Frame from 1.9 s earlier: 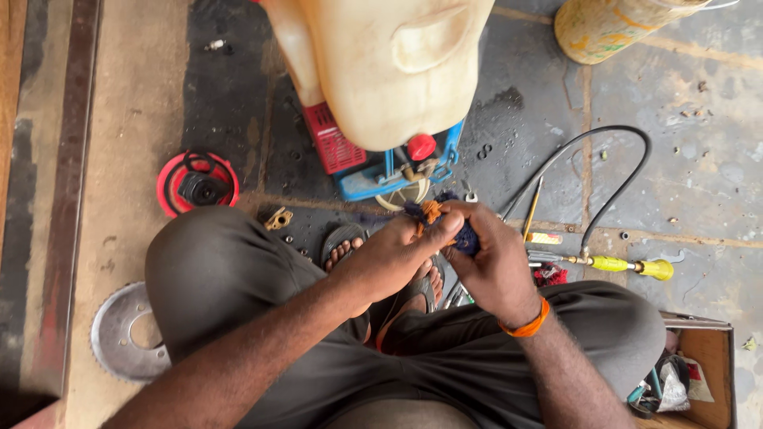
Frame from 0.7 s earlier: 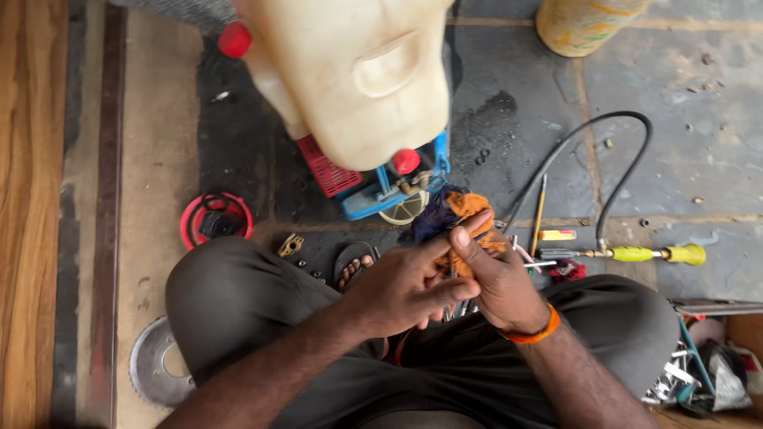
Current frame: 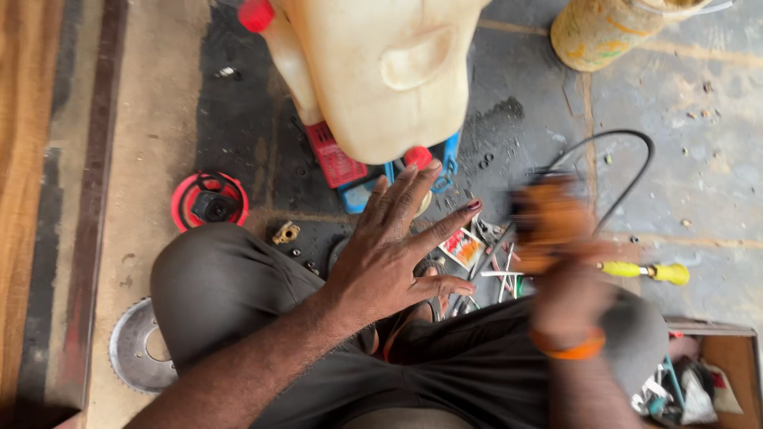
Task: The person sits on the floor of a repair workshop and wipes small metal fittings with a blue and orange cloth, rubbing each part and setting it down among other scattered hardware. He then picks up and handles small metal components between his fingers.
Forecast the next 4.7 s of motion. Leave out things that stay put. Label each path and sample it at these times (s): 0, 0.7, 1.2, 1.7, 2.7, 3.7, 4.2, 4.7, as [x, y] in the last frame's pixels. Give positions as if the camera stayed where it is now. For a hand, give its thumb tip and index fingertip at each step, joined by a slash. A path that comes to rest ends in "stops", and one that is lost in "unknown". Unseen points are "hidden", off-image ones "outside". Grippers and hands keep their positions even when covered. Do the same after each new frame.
blue and orange cloth: [548, 223] [530, 211] [507, 215] [442, 220] [575, 187] [434, 223] [454, 224] [457, 238]
left hand: [463, 294]/[468, 207] [452, 311]/[487, 235] [469, 343]/[492, 248] [393, 190]/[454, 213] [444, 224]/[420, 185] [440, 202]/[449, 198] [436, 197]/[450, 204] [432, 222]/[435, 223]
right hand: [546, 251]/[540, 229] [527, 220]/[524, 202] [536, 188]/[507, 185] [426, 228]/[442, 200] [605, 160]/[573, 163] [438, 240]/[430, 190] [453, 238]/[456, 200] [454, 248]/[455, 204]

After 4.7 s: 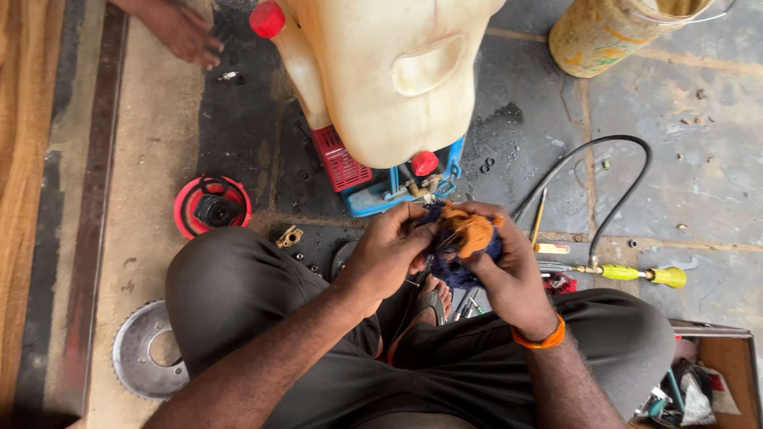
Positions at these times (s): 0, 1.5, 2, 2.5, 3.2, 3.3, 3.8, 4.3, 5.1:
blue and orange cloth: [465, 242] [457, 250] [498, 238] [464, 238] [532, 225] [519, 231] [472, 252] [506, 239] [495, 242]
small brass ring fitting: hidden hidden hidden hidden [448, 233] [447, 232] [464, 249] [451, 238] [445, 233]
left hand: [439, 226]/[441, 227] [442, 230]/[445, 234] [444, 237]/[443, 246] [444, 252]/[430, 246] [443, 244]/[439, 229] [446, 245]/[438, 230] [464, 265]/[449, 248] [451, 249]/[441, 239] [439, 227]/[440, 226]
right hand: [462, 252]/[462, 208] [468, 264]/[459, 225] [507, 234]/[501, 211] [437, 248]/[437, 232] [603, 203]/[530, 200] [583, 208]/[513, 206] [467, 238]/[454, 230] [569, 205]/[507, 205] [514, 216]/[490, 215]

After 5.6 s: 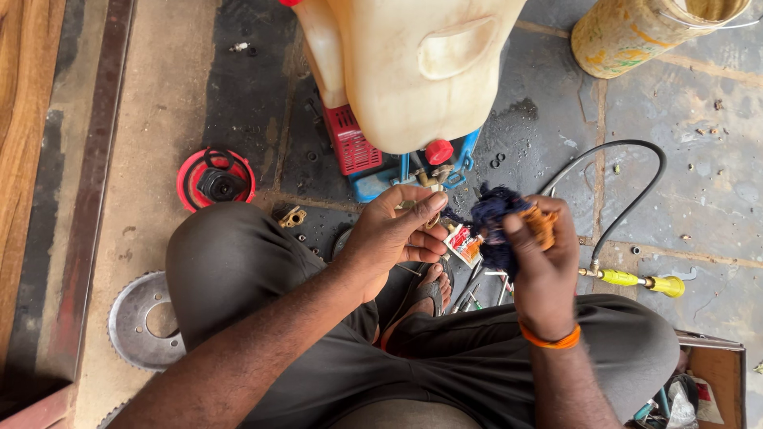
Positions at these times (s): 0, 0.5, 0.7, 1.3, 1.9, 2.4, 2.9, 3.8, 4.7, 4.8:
blue and orange cloth: [507, 229] [448, 262] [451, 276] [471, 253] [463, 294] [475, 247] [460, 287] [454, 293] [489, 245] [455, 260]
small brass ring fitting: [430, 218] [442, 220] [446, 221] [461, 224] [460, 243] [457, 223] [462, 235] stops
left hand: [435, 200]/[437, 209] [449, 213]/[429, 229] [459, 229]/[431, 228] [450, 236]/[451, 222] [464, 262]/[463, 233] [453, 236]/[455, 223] [455, 246]/[473, 220] [448, 244]/[467, 218] [434, 205]/[442, 218] [437, 208]/[441, 218]
right hand: [511, 221]/[518, 206] [444, 268]/[438, 235] [454, 261]/[435, 245] [465, 270]/[464, 236] [490, 267]/[457, 246] [463, 273]/[456, 238] [475, 265]/[444, 234] [478, 262]/[452, 231] [475, 257]/[484, 219] [451, 266]/[450, 222]

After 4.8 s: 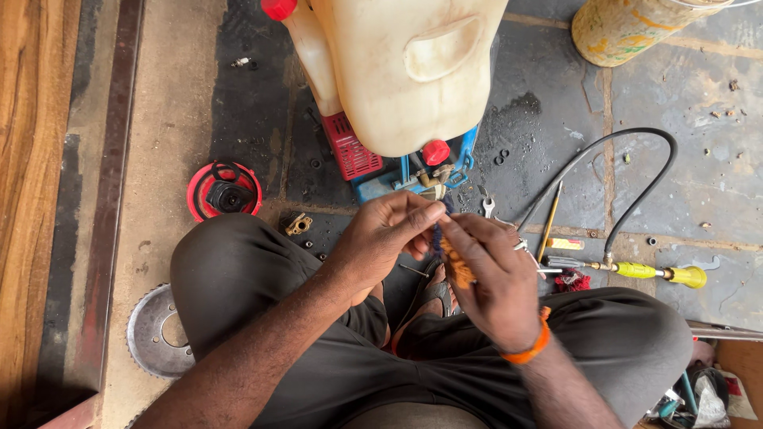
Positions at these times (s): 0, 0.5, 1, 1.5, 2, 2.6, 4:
blue and orange cloth: [455, 260] [468, 289] [509, 227] [452, 245] [461, 291] [478, 259] [470, 254]
small brass ring fitting: [453, 233] [451, 234] [435, 217] [438, 215] [441, 212] hidden hidden
left hand: [434, 208]/[441, 218] [451, 248]/[458, 223] [428, 212]/[448, 213] [437, 237]/[452, 239] [426, 205]/[439, 223] [445, 241]/[450, 254] [447, 266]/[436, 250]
right hand: [452, 265]/[448, 221] [491, 254]/[463, 243] [553, 202]/[515, 181] [459, 271]/[456, 221] [458, 306]/[458, 271] [458, 264]/[460, 239] [453, 262]/[453, 233]

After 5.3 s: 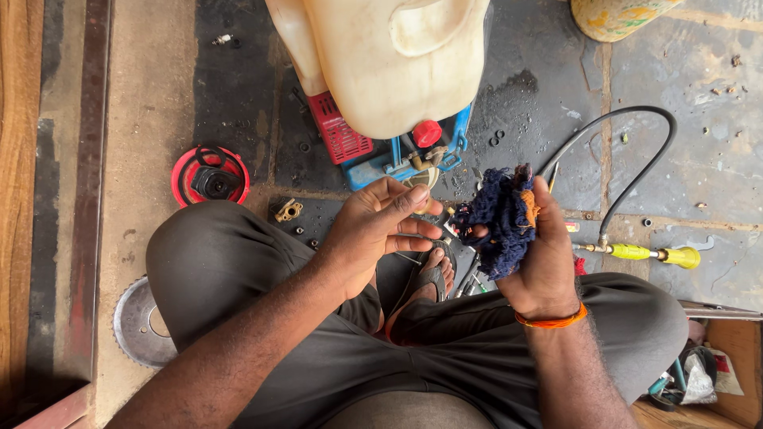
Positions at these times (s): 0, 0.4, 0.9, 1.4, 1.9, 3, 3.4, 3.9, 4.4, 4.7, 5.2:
blue and orange cloth: [503, 220] [488, 230] [429, 224] [449, 261] [453, 280] [451, 259] [449, 254] [450, 254] [456, 263] [446, 252] [445, 254]
small brass ring fitting: [420, 205] [411, 210] [425, 209] [437, 209] [440, 223] [440, 208] [440, 207] [437, 208] [441, 207] [437, 205] [434, 205]
left hand: [417, 189]/[420, 203] [414, 185]/[419, 210] [425, 199]/[402, 228] [438, 225]/[426, 189] [438, 241]/[442, 209] [436, 221]/[444, 197] [435, 217]/[435, 205] [438, 220]/[435, 201] [436, 213]/[438, 199] stops
right hand: [543, 184]/[508, 183] [486, 216]/[490, 203] [435, 262]/[418, 232] [451, 246]/[445, 216] [464, 256]/[431, 231] [448, 255]/[443, 216] [444, 258]/[441, 221] [448, 256]/[442, 219] [456, 250]/[441, 215] [442, 258]/[437, 216] [441, 257]/[437, 214]

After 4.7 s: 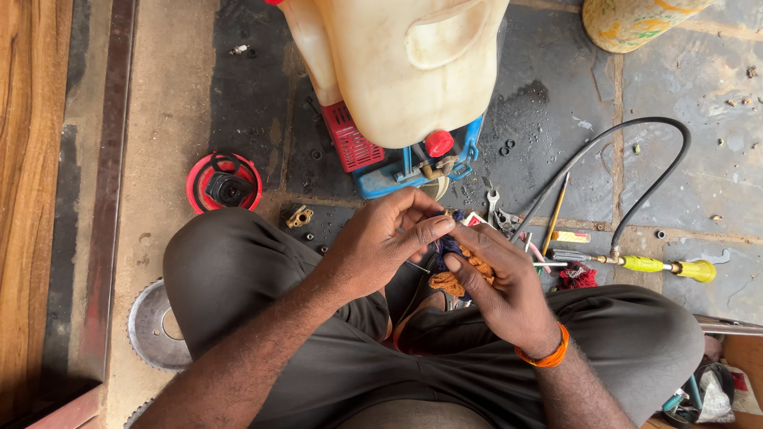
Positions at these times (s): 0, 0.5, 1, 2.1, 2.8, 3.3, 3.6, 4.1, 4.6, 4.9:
blue and orange cloth: [457, 262] [455, 264] [463, 266] [500, 263] [435, 235] [505, 220] [467, 231] [530, 223] [507, 223] [469, 253]
small brass ring fitting: [448, 214] [445, 215] [450, 215] [423, 194] [437, 217] [445, 230] [443, 229] [440, 226] [436, 222] hidden
left hand: [448, 225]/[446, 214] [444, 225]/[445, 210] [437, 219]/[435, 213] [407, 182]/[437, 188] [422, 226]/[437, 227] [431, 223]/[438, 228] [433, 222]/[436, 224] [439, 230]/[447, 226] [434, 228]/[448, 188] [453, 260]/[495, 210]
right hand: [452, 267]/[448, 225] [451, 267]/[447, 224] [465, 258]/[452, 217] [514, 231]/[499, 233] [428, 264]/[447, 203] [515, 225]/[490, 183] [446, 249]/[457, 219] [566, 196]/[524, 183] [552, 193]/[507, 176] [453, 254]/[438, 243]

